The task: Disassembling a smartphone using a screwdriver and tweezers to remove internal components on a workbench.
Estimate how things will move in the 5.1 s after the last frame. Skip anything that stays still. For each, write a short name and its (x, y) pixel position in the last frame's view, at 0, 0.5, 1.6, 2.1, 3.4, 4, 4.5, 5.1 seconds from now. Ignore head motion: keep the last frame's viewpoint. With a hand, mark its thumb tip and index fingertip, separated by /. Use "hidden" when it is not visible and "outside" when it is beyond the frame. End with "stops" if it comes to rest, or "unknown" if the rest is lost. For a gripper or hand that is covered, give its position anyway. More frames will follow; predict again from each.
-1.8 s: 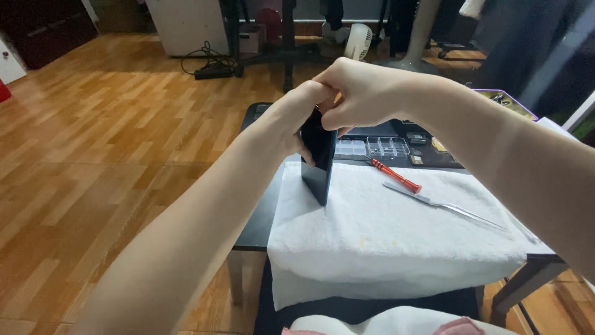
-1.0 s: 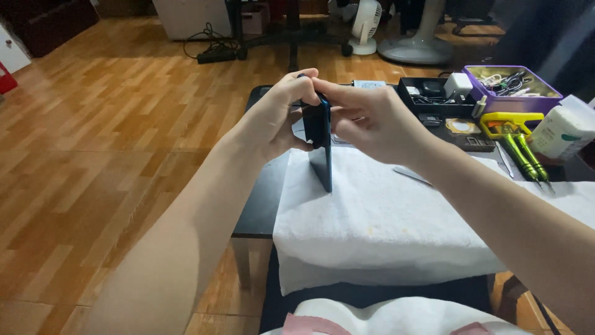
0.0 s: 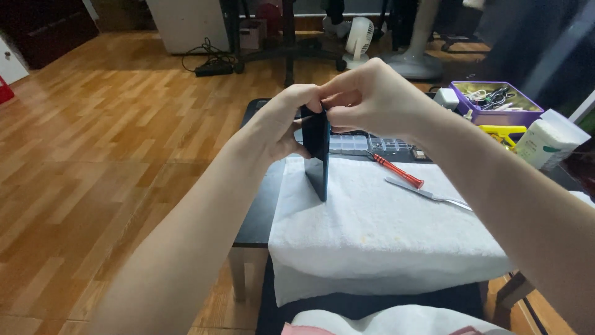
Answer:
black smartphone body with screen: (316, 151) (318, 150) (318, 149) (318, 149) (315, 143) (318, 141) (331, 135) (340, 154)
left hand: (325, 103)/(324, 98) (337, 108)/(334, 92) (342, 106)/(328, 82) (333, 104)/(332, 104) (331, 126)/(305, 81) (334, 125)/(308, 84) (344, 105)/(326, 82) (349, 96)/(332, 125)
right hand: (326, 118)/(307, 104) (325, 121)/(313, 98) (325, 126)/(318, 105) (331, 123)/(325, 118) (333, 137)/(321, 92) (333, 138)/(324, 97) (349, 141)/(334, 104) (349, 136)/(341, 128)

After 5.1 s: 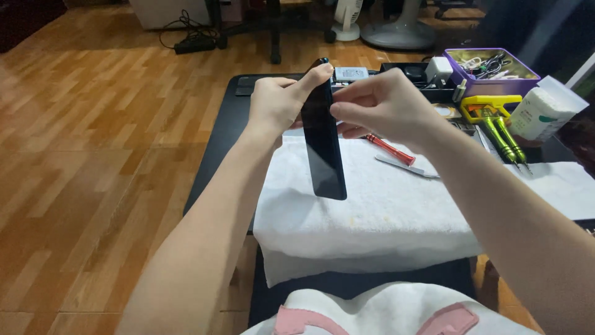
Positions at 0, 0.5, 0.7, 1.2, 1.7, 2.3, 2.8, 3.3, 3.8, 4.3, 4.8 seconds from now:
black smartphone body with screen: (323, 133) (323, 146) (325, 150) (331, 157) (335, 165) (334, 170) (335, 168) (335, 168) (335, 166) (342, 155) (348, 131)
left hand: (329, 66)/(313, 100) (344, 86)/(306, 103) (347, 92)/(305, 104) (361, 106)/(315, 108) (376, 118)/(325, 113) (374, 124)/(331, 117) (372, 124)/(332, 118) (372, 123)/(332, 120) (372, 121)/(332, 119) (367, 98)/(328, 114) (335, 71)/(319, 113)
right hand: (331, 112)/(323, 104) (340, 124)/(330, 112) (346, 114)/(338, 106) (353, 125)/(345, 116) (357, 137)/(353, 131) (363, 144)/(356, 141) (360, 153)/(351, 145) (358, 167)/(350, 144) (355, 178)/(345, 144) (361, 175)/(338, 133) (370, 173)/(337, 125)

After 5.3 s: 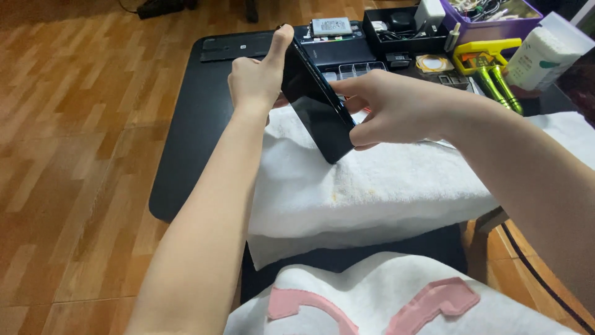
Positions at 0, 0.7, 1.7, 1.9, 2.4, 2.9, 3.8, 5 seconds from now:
black smartphone body with screen: (315, 100) (299, 102) (293, 111) (293, 124) (287, 137) (298, 136) stops
black inner phone frame with silver sheet: hidden hidden (297, 106) (295, 117) (290, 132) (299, 129) stops
left hand: (284, 28)/(276, 81) (257, 40)/(265, 83) (232, 91)/(251, 70) (233, 120)/(249, 92) (229, 148)/(244, 120) (231, 145)/(249, 119) (237, 141)/(251, 123) (243, 128)/(249, 106)
right hand: (354, 140)/(306, 111) (335, 145)/(286, 117) (317, 149)/(328, 94) (321, 161)/(326, 99) (305, 169)/(314, 114) (246, 145)/(259, 113) (247, 144)/(260, 115) (235, 149)/(241, 104)

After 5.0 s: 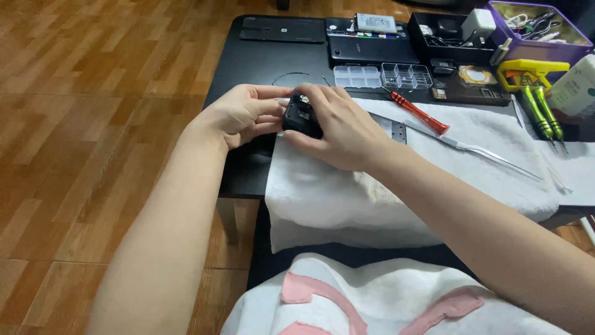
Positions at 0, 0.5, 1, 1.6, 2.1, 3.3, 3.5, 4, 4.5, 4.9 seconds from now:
black smartphone body with screen: (342, 128) (343, 130) (342, 140) (344, 136) (348, 139) (345, 134) (348, 137) (337, 134) stops
black inner phone frame with silver sheet: (344, 122) (344, 125) (344, 135) (346, 131) (349, 134) (347, 128) (349, 132) (339, 127) stops
left hand: (287, 113)/(294, 92) (288, 114)/(294, 97) (292, 115)/(297, 97) (285, 121)/(290, 98) (287, 118)/(290, 99) (283, 120)/(296, 102) (286, 118)/(296, 101) (281, 122)/(292, 94) stops
right hand: (281, 132)/(292, 88) (278, 128)/(284, 108) (271, 121)/(282, 112) (274, 105)/(284, 114) (280, 102)/(275, 96) (272, 71)/(305, 92) (288, 104)/(298, 90) (333, 158)/(337, 102) (329, 156)/(335, 100) (362, 173)/(371, 115)

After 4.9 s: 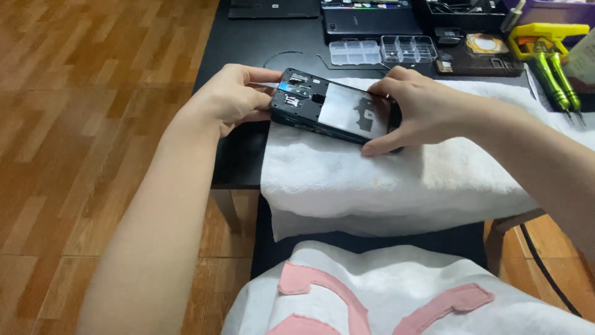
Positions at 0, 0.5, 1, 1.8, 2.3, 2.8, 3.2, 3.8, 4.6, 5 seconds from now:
black smartphone body with screen: (333, 115) (335, 115) (336, 115) (338, 115) (334, 92) (334, 91) (334, 94) (334, 98) (336, 95) (317, 71)
black inner phone frame with silver sheet: (336, 107) (337, 107) (339, 107) (341, 102) (340, 80) (341, 82) (340, 82) (339, 87) (345, 81) (325, 59)
left hand: (273, 106)/(287, 76) (273, 106)/(289, 75) (277, 106)/(288, 76) (275, 99)/(289, 79) (312, 82)/(309, 78) (353, 99)/(309, 75) (360, 103)/(322, 77) (343, 102)/(316, 84) (340, 102)/(313, 75) (317, 79)/(304, 51)
right hand: (364, 156)/(372, 92) (366, 150)/(373, 88) (380, 152)/(373, 91) (391, 143)/(381, 117) (372, 123)/(372, 83) (378, 117)/(374, 84) (377, 118)/(372, 90) (376, 119)/(370, 98) (357, 132)/(376, 69) (319, 108)/(351, 46)

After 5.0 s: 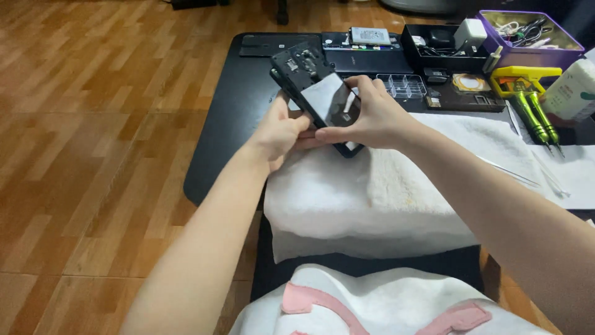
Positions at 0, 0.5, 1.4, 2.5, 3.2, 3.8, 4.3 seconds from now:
black smartphone body with screen: (316, 105) (311, 105) (308, 104) (305, 101) (310, 102) (313, 104) (294, 102)
black inner phone frame with silver sheet: (323, 96) (312, 99) (310, 96) (306, 93) (311, 96) (315, 97) (329, 84)
left hand: (315, 113)/(305, 88) (289, 107)/(294, 86) (295, 108)/(291, 91) (290, 105)/(287, 91) (293, 105)/(289, 94) (291, 113)/(291, 93) (288, 105)/(286, 93)
right hand: (317, 138)/(346, 85) (328, 96)/(335, 102) (332, 113)/(341, 119) (323, 92)/(324, 111) (339, 117)/(342, 127) (344, 128)/(356, 132) (347, 119)/(348, 130)

